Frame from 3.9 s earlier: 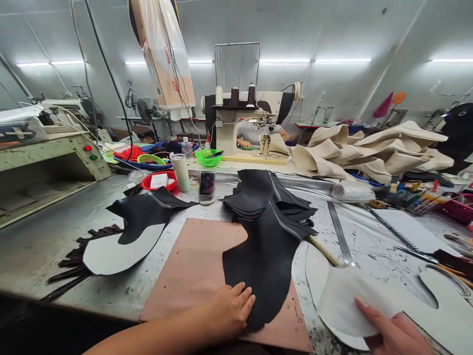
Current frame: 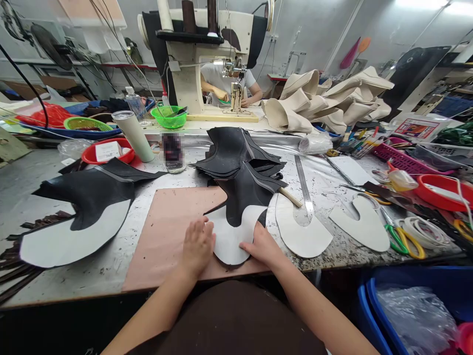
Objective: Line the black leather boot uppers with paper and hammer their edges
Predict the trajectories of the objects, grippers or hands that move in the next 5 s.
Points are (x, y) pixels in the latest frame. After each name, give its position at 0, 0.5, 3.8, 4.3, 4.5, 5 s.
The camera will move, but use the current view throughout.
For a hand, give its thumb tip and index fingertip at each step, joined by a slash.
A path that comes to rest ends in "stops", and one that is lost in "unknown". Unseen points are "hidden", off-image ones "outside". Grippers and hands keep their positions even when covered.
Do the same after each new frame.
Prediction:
white U-shaped paper liner: (232, 244) (235, 242) (62, 257) stops
black leather boot upper: (230, 148) (230, 148) (230, 148) (230, 148) (226, 147) (231, 213)
left hand: (214, 233)/(217, 228) (244, 273)/(247, 245) (66, 179)/(76, 159) (191, 162)/(190, 162) (198, 155)/(201, 158) (232, 275)/(233, 250)
right hand: (244, 244)/(246, 221) (259, 219)/(256, 214) unknown

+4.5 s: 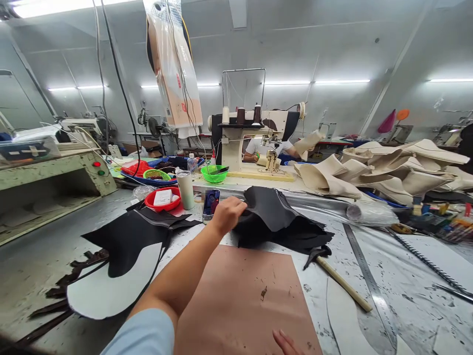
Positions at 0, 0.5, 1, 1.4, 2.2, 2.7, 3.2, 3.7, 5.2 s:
black leather boot upper: (268, 207) (268, 288) (263, 286) stops
white U-shaped paper liner: (353, 337) (353, 337) (353, 337) (353, 337) outside outside outside outside outside
left hand: (240, 212)/(243, 214) outside outside outside outside outside outside outside outside

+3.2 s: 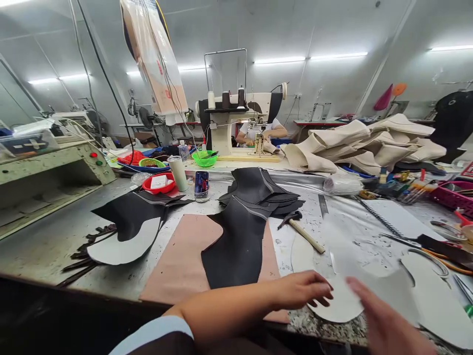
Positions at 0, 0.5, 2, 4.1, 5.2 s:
white U-shaped paper liner: (373, 281) (302, 273) (318, 276) (251, 260) (233, 274)
left hand: (331, 294)/(326, 296) (301, 292)/(294, 291) (286, 287)/(280, 288) (240, 265)/(259, 236) (222, 266)/(222, 262)
right hand: (350, 313)/(338, 295) (298, 302)/(296, 299) (300, 293)/(307, 308) (301, 305)/(281, 278) unknown

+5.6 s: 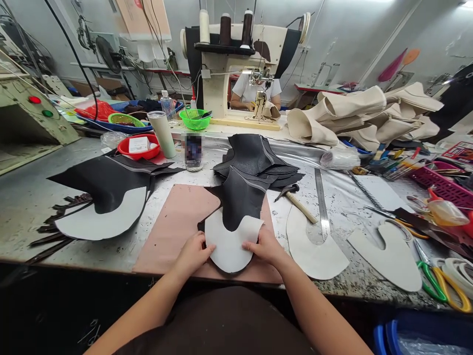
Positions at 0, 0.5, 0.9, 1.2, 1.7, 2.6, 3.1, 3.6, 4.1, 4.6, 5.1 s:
black leather boot upper: (239, 199) (239, 199) (239, 199) (239, 199) (239, 199) (238, 196) (198, 174) (79, 184) (94, 181) stops
white U-shaped paper liner: (231, 249) (229, 244) (229, 245) (230, 242) (227, 251) (227, 252) (180, 246) (79, 229) (148, 213) stops
black leather boot upper: (248, 153) (248, 153) (248, 153) (248, 153) (248, 153) (248, 153) (248, 153) (248, 153) (248, 153) (240, 203) (238, 202)
white U-shaped paper liner: (319, 259) (319, 259) (319, 259) (319, 259) (319, 259) (319, 259) (319, 259) (319, 259) (319, 259) (319, 259) (318, 246)
left hand: (215, 244)/(213, 249) (239, 271)/(241, 245) (231, 265)/(247, 249) (244, 261)/(247, 250) (221, 234)/(222, 221) (222, 220)/(211, 202) (192, 172)/(180, 160) (69, 169)/outside (209, 164)/(214, 167) (215, 242)/(217, 245) (299, 283)/(302, 254)
right hand: (243, 244)/(243, 217) (247, 236)/(243, 219) (258, 212)/(253, 201) (249, 217)/(246, 206) (229, 247)/(226, 225) (225, 236)/(236, 214) (239, 233)/(244, 214) (254, 228)/(256, 216) (290, 254)/(289, 247) (300, 260)/(299, 255) (315, 233)/(314, 237)

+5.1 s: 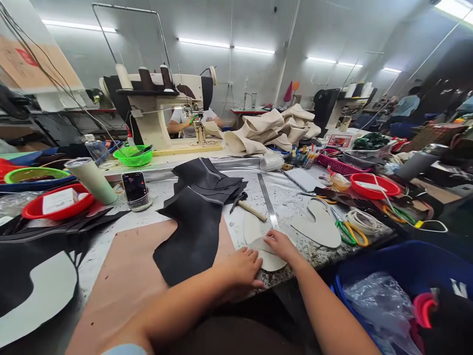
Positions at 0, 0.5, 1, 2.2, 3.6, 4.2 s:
white U-shaped paper liner: (266, 248) (309, 215) (250, 253) (238, 267) (239, 266) (236, 274)
left hand: (265, 292)/(262, 261) (272, 290)/(267, 266) (250, 270)/(242, 270) (249, 292)/(241, 291) (250, 295)/(243, 300) (249, 309)/(239, 301)
right hand: (266, 237)/(268, 240) (322, 206)/(319, 205) (252, 287)/(244, 278) (251, 291)/(243, 292) (246, 294)/(251, 303) (244, 294)/(251, 308)

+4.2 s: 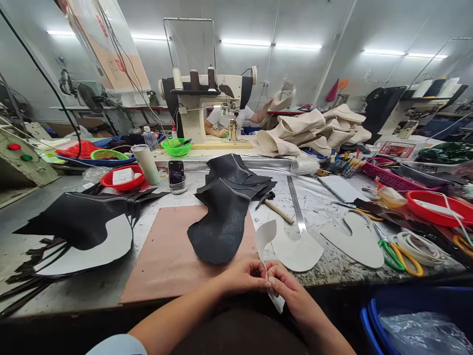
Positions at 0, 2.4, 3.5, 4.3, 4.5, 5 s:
white U-shaped paper liner: (266, 251) (270, 222) (212, 273) (216, 244) (218, 247) (216, 250)
left hand: (273, 287)/(262, 281) (246, 248)/(274, 233) (195, 252)/(199, 251) (201, 234)/(205, 230) (205, 233)/(207, 232) (202, 240)/(204, 237)
right hand: (268, 275)/(273, 288) (301, 284)/(274, 275) (228, 258)/(226, 249) (228, 234)/(225, 230) unknown

